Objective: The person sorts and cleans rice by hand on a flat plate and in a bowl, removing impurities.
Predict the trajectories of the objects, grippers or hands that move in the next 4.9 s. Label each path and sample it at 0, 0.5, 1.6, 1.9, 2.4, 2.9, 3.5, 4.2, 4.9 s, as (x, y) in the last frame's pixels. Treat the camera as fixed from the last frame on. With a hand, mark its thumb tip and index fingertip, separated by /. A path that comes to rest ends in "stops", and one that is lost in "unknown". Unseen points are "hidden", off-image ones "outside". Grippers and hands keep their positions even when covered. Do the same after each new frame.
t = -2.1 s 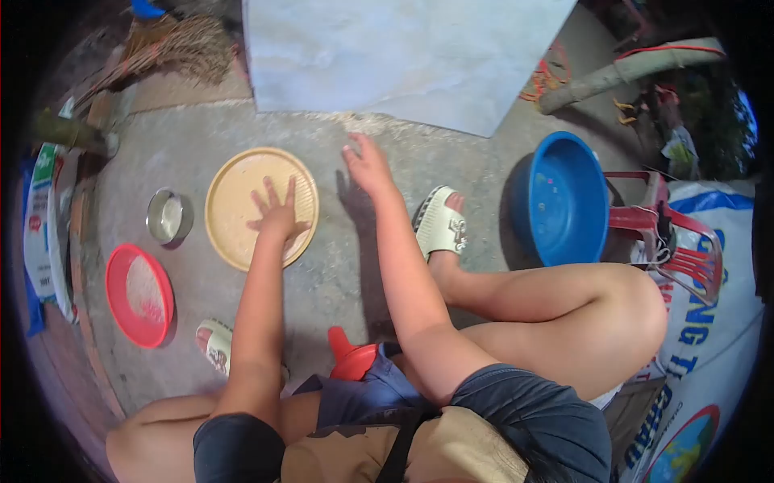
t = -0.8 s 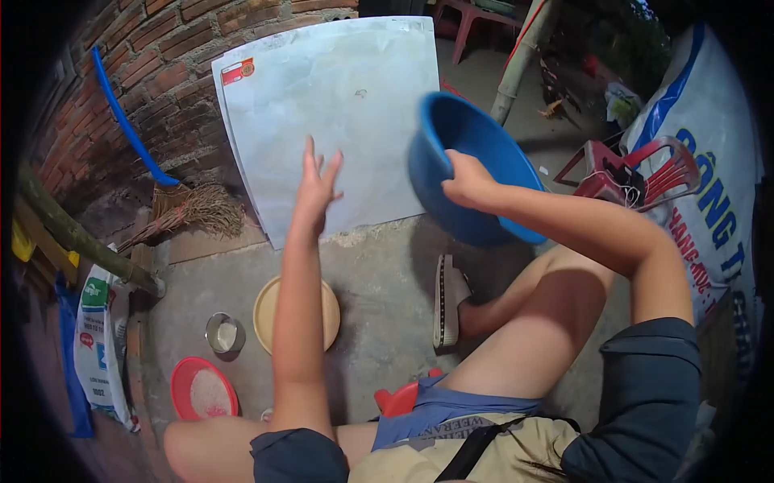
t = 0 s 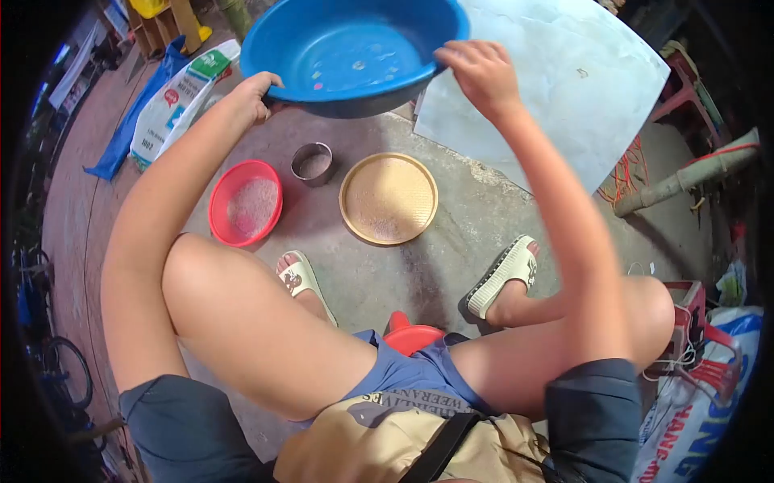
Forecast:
blue plastic basin: (354, 51) (315, 83) (359, 105) (394, 148) (414, 174) (407, 162) (407, 162) (407, 162) (509, 150)
round yellow tray: (388, 199) (387, 197) (514, 126) (480, 103) (406, 129) (414, 107) (420, 115) (330, 109) (366, 109)
left hand: (284, 87)/(283, 86) (252, 105)/(247, 98) (296, 123)/(292, 121) (335, 150)/(333, 153) (357, 147)/(348, 151) (362, 122)/(380, 98) (361, 118)/(373, 105) (290, 87)/(287, 87) (317, 84)/(321, 91)
right hand: (462, 71)/(457, 61) (423, 205)/(436, 204) (566, 143)/(564, 145) (535, 117)/(535, 117) (451, 129)/(444, 114) (468, 109)/(461, 93) (471, 124)/(463, 97) (479, 131)/(511, 125) (553, 148)/(553, 144)

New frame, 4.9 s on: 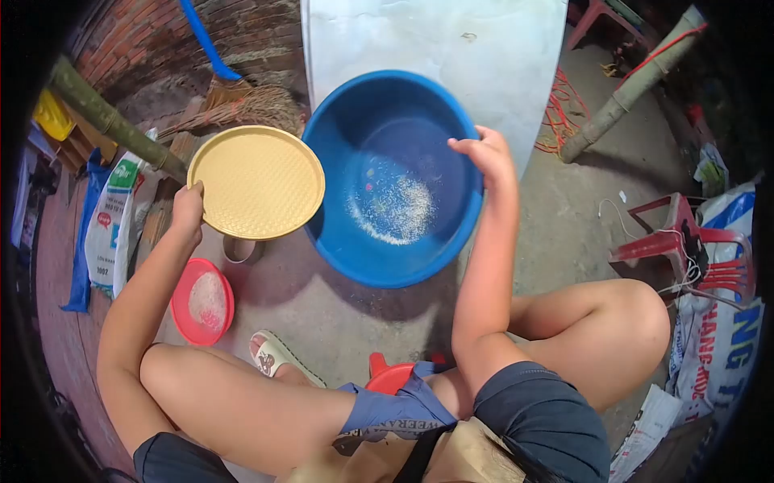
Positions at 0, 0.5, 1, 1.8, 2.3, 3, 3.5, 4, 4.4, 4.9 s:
blue plastic basin: (393, 179) (587, 128) (607, 198) (572, 209) (564, 201) stops
round yellow tray: (256, 182) (276, 165) (317, 155) (331, 153) (336, 153) (303, 171) (331, 230) (329, 248) stops
left hand: (200, 182)/(209, 184) (230, 160)/(237, 164) (266, 144)/(273, 150) (276, 141)/(284, 149) (280, 143)/(289, 151) (240, 177)/(254, 180) (201, 229)/(199, 230) (185, 240)/(177, 225) (185, 205)/(163, 177) (169, 235)/(149, 198)
right hand: (452, 144)/(453, 137) (625, 187)/(630, 184) (619, 255)/(614, 262) (550, 253)/(540, 255) (515, 184)/(501, 189) (359, 147)/(372, 134) (353, 190)/(350, 179) (284, 196)/(288, 171) (202, 165)/(162, 137) (199, 230)/(166, 207)

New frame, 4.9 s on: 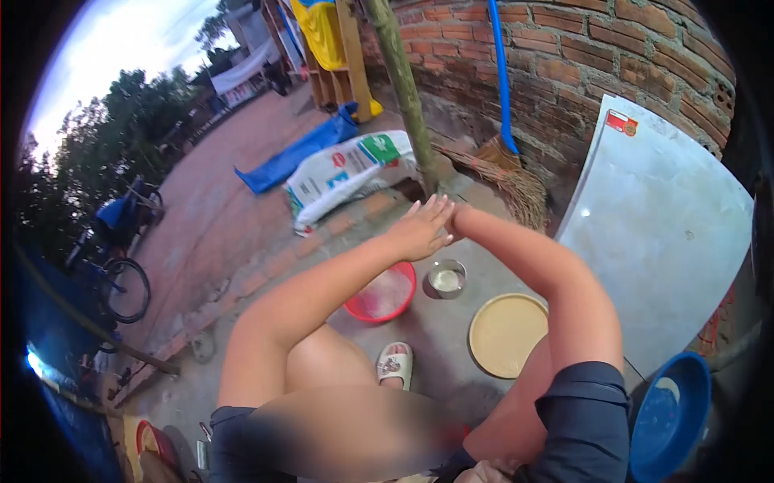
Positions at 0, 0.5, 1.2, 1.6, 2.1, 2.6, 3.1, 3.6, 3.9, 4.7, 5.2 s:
red plastic bowl: (381, 290) (381, 290) (378, 288) (385, 296) (394, 299) (401, 303) (386, 303) (396, 305) stops
handful of white rice: (386, 293) (386, 293) (381, 289) (387, 298) (394, 299) (404, 307) (401, 304) (418, 313) (413, 315) (415, 309) (410, 303)
left hand: (446, 240)/(449, 203) (405, 215)/(394, 205) (404, 309)/(403, 312) (413, 316)/(410, 317) (415, 318)/(413, 317) (417, 323)/(416, 319) (400, 315)/(396, 314) (389, 319)/(387, 323) (400, 312)/(403, 313) (401, 309)/(411, 300) (397, 298)/(407, 293)
right hand: (446, 248)/(430, 211) (430, 258)/(414, 229) (415, 300)/(425, 296) (425, 310)/(427, 310) (428, 311)/(431, 308) (431, 315)/(435, 311) (423, 311)/(428, 308) (425, 310)/(431, 299) (419, 309)/(420, 298) (425, 297)/(417, 298) (424, 286)/(412, 291)

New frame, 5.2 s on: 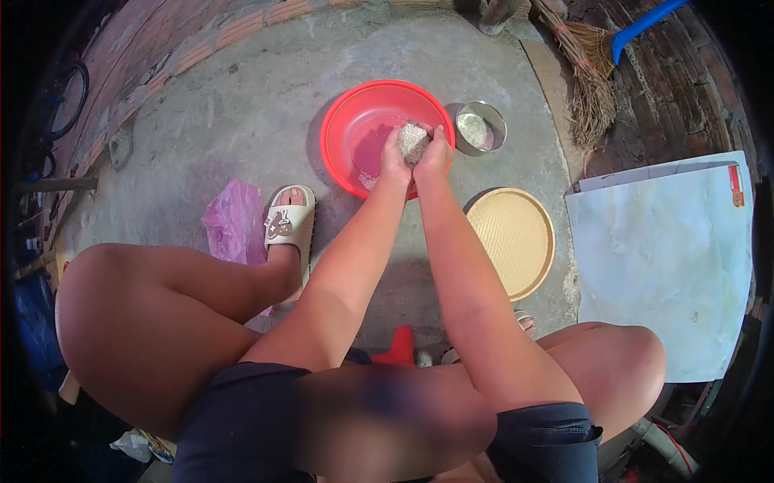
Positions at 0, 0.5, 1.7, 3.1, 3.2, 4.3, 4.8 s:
handful of white rice: (412, 141) (464, 157) (508, 246) (509, 254) (509, 254) (511, 264) (500, 242)
left hand: (394, 125)/(412, 123) (445, 134)/(460, 133) (518, 220)/(511, 215) (508, 235)/(511, 234) (507, 233)/(509, 231) (486, 229)/(479, 220) (462, 206)/(456, 195)
right hand: (443, 126)/(421, 124) (495, 148)/(474, 140) (532, 238)/(530, 239) (525, 244)/(524, 237) (526, 243)/(524, 236) (544, 273)/(548, 277) (538, 262)/(540, 260)

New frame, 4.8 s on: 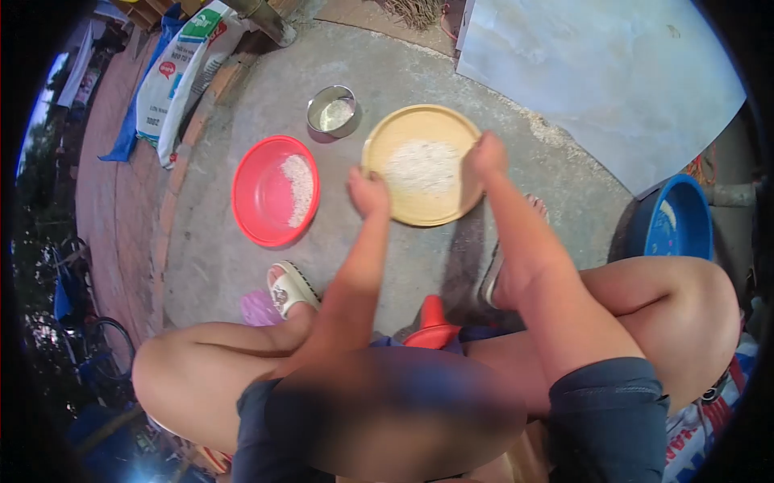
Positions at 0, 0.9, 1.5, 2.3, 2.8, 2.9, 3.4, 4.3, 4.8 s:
round yellow tray: (424, 164) (424, 158) (422, 162) (378, 179) (389, 182) (372, 186) (372, 188) (400, 185) (399, 184)
handful of white rice: (424, 167) (441, 161) (440, 163) (382, 181) (401, 178) (383, 184) (394, 186) (392, 198) (396, 196)
left hand: (372, 173)/(360, 170) (369, 169)/(357, 162) (369, 177)/(357, 171) (330, 194)/(322, 192) (337, 196)/(327, 191) (328, 198)/(318, 196) (327, 202)/(318, 199) (348, 205)/(334, 196) (433, 201)/(434, 187)
right hand: (479, 146)/(482, 142) (479, 139)/(480, 135) (475, 135)/(479, 132) (431, 143)/(437, 142) (440, 151)/(444, 150) (430, 152)/(433, 150) (426, 156)/(430, 152) (446, 156)/(451, 151) (448, 153)/(452, 148)

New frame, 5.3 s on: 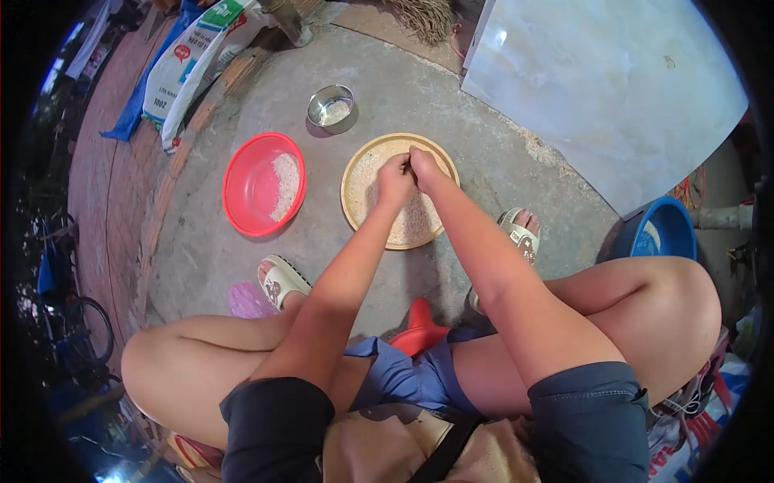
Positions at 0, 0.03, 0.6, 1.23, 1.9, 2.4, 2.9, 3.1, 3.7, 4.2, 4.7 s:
left hand: (405, 164)/(406, 155) (409, 164)/(410, 154) (382, 179)/(364, 162) (355, 164)/(355, 161) (339, 157)/(351, 152) (352, 155)/(363, 152) (326, 166)/(337, 161) (329, 163)/(340, 159) (345, 158)/(353, 155) (356, 162)/(366, 159) (355, 163)/(365, 161)
right hand: (412, 149)/(402, 158) (412, 147)/(403, 156) (367, 111)/(360, 119) (390, 196)/(385, 190) (384, 173)/(388, 167) (352, 170)/(354, 167) (362, 201)/(360, 185) (370, 205)/(364, 201) (358, 185)/(355, 176) (373, 179)/(373, 175) (420, 187)/(420, 181)

